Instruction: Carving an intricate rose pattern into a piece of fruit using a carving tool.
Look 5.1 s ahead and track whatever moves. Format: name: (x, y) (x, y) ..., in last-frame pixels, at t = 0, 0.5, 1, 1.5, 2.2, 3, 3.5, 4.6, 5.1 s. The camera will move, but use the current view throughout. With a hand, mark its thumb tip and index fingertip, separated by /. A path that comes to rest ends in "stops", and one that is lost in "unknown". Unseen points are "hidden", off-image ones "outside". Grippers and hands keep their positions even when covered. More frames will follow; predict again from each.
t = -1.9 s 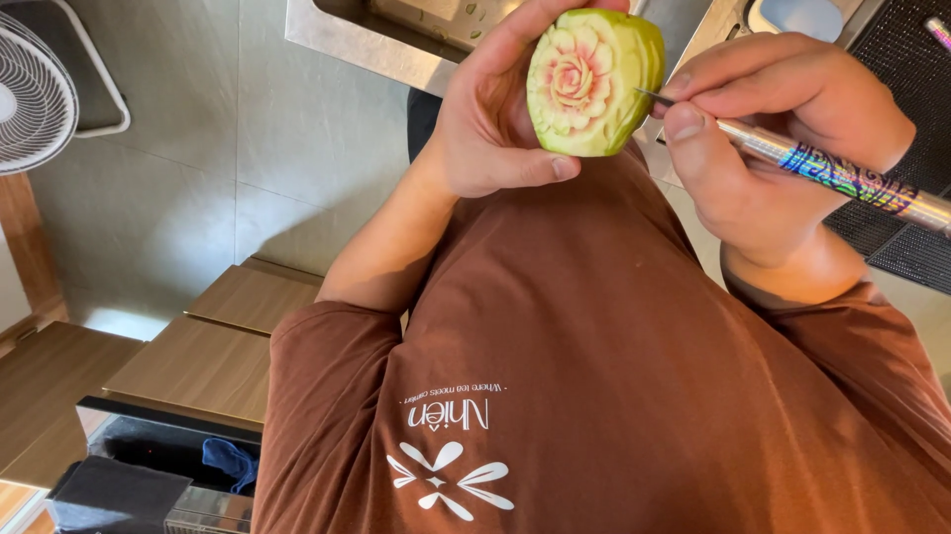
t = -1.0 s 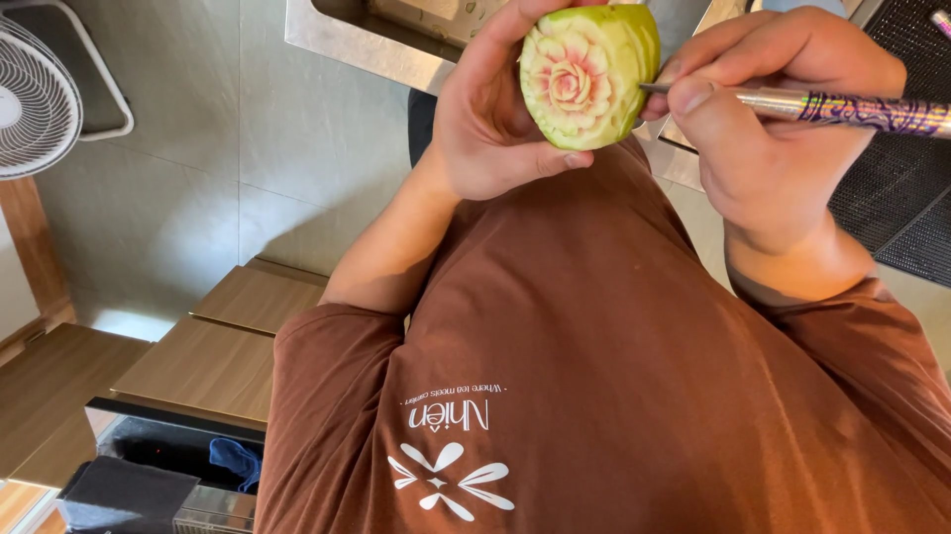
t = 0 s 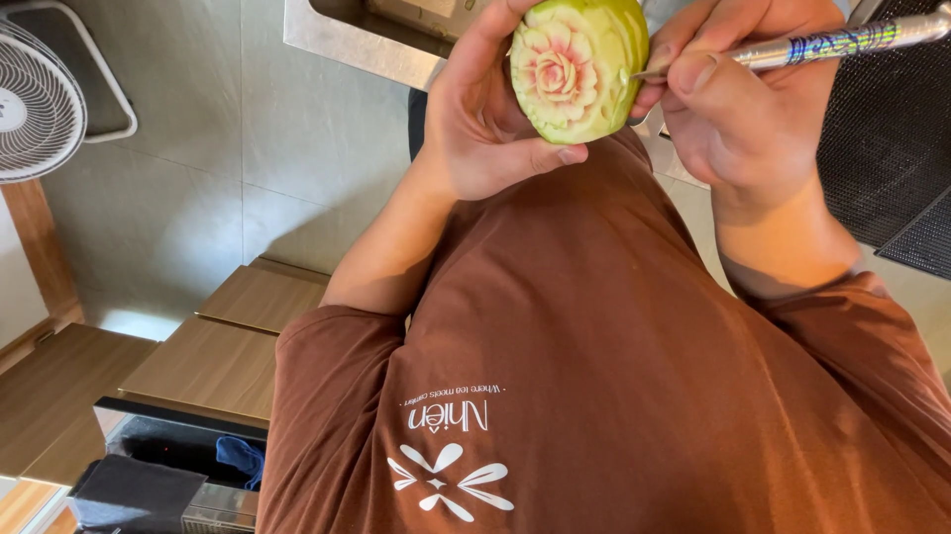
green guava carved with a pink rose: (578, 68) (571, 66) (545, 54) (569, 81) (567, 87) (566, 82) (562, 76) (604, 114) (599, 111)
silver carving knife with iridescent handle: (795, 50) (754, 135) (802, 113) (751, 164) (743, 176) (744, 200) (749, 187) (817, 187) (806, 180)
left hand: (581, 157)/(539, 2) (582, 146)/(531, 7) (462, 27)/(568, 35) (515, 15)/(621, 57) (526, 10)/(623, 69) (501, 18)/(606, 47) (483, 31)/(596, 27) (578, 198)/(587, 13) (575, 198)/(579, 21)
right hand: (686, 67)/(697, 62) (665, 51)/(702, 58) (686, 88)/(714, 74) (621, 143)/(637, 119) (601, 154)/(625, 130) (605, 138)/(644, 128) (604, 142)/(641, 127) (690, 160)/(738, 130) (676, 139)/(713, 126)

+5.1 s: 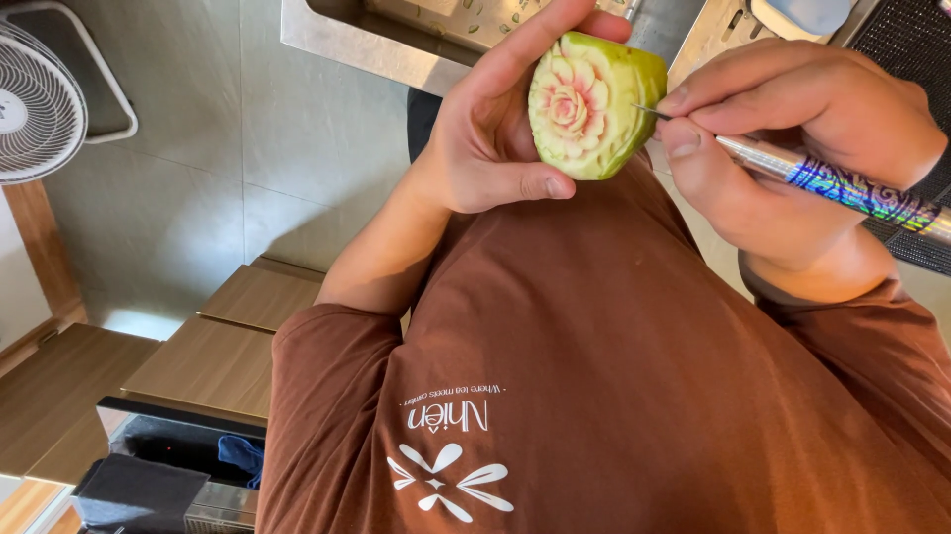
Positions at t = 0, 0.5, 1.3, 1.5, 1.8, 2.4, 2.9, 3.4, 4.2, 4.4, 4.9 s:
green guava carved with a pink rose: (594, 104) (597, 100) (592, 87) (592, 87) (590, 84) (579, 73) (559, 64) (542, 63) (568, 90) stops
silver carving knife with iridescent handle: (805, 172) (817, 150) (821, 108) (820, 100) (819, 69) (845, 60) (843, 109) (784, 136) (762, 161) (758, 160) (754, 178)
left hand: (571, 192)/(574, 11) (580, 189)/(569, 12) (589, 172)/(554, 11) (589, 174)/(553, 12) (584, 169)/(552, 6) (575, 158)/outside (549, 139)/outside (448, 5)/(585, 16) (509, 8)/(623, 76) (512, 9)/(628, 74) (509, 8)/(630, 63)
right hand: (672, 132)/(710, 118) (688, 129)/(726, 125) (688, 102)/(728, 102) (693, 99)/(724, 101) (695, 76)/(715, 67) (718, 60)/(729, 53) (727, 44)/(769, 42) (648, 109)/(686, 90) (617, 151)/(636, 126) (611, 148)/(636, 123) (612, 161)/(637, 136)

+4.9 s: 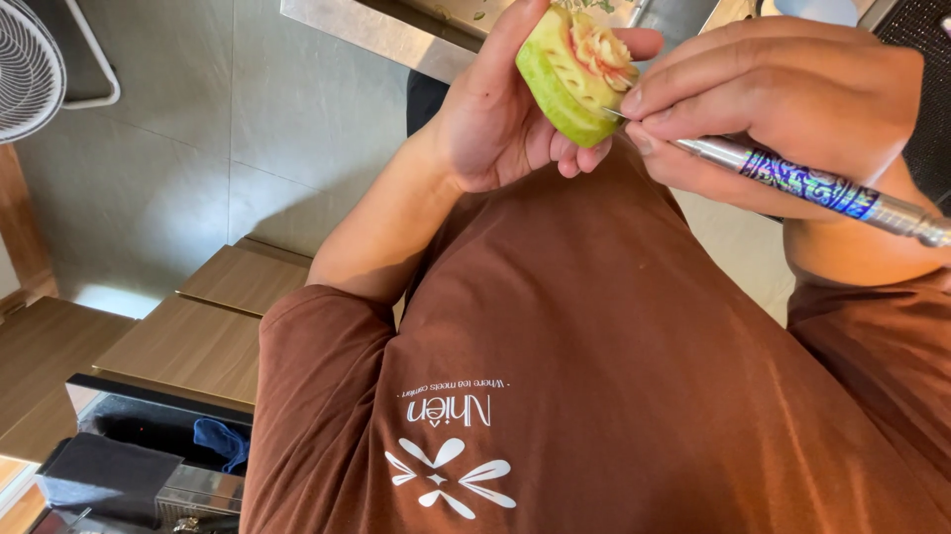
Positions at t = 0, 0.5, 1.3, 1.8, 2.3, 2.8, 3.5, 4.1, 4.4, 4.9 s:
green guava carved with a pink rose: (576, 74) (571, 70) (572, 72) (577, 71) (588, 60) (593, 61) (600, 62) (584, 56) (578, 53) (588, 55)
silver carving knife with iridescent handle: (780, 174) (777, 180) (790, 183) (840, 151) (831, 184) (801, 176) (809, 164) (812, 107) (807, 97) (814, 73)
left hand: outside/(649, 52) outside/(637, 29) outside/(634, 15) outside/(608, 1) (546, 145)/outside (580, 155)/outside (591, 157)/outside (587, 144)/outside (587, 135)/outside (591, 138)/outside
right hand: (630, 150)/(662, 124) (627, 140)/(659, 117) (644, 140)/(680, 124) (699, 117)/(745, 99) (707, 123)/(763, 111) (672, 100)/(721, 89) (681, 101)/(732, 98) (670, 77)/(710, 84) (668, 65)/(705, 72) (689, 64)/(716, 55)

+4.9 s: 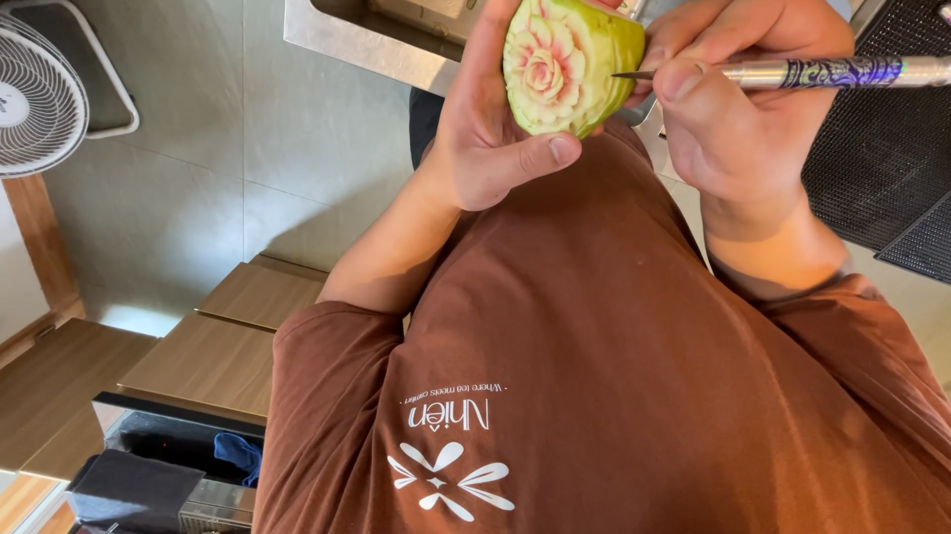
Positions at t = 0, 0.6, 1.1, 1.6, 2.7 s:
green guava carved with a pink rose: (572, 65) (574, 64) (567, 60) (558, 49) (557, 66)
silver carving knife with iridescent handle: (794, 73) (794, 87) (789, 62) (832, 122) (827, 136)
left hand: (579, 145)/outside (580, 141)/outside (571, 137)/outside (568, 117)/outside (480, 76)/(556, 19)
right hand: (671, 69)/(697, 60) (662, 65)/(697, 63) (670, 65)/(693, 54) (707, 61)/(742, 53) (713, 83)/(750, 68)

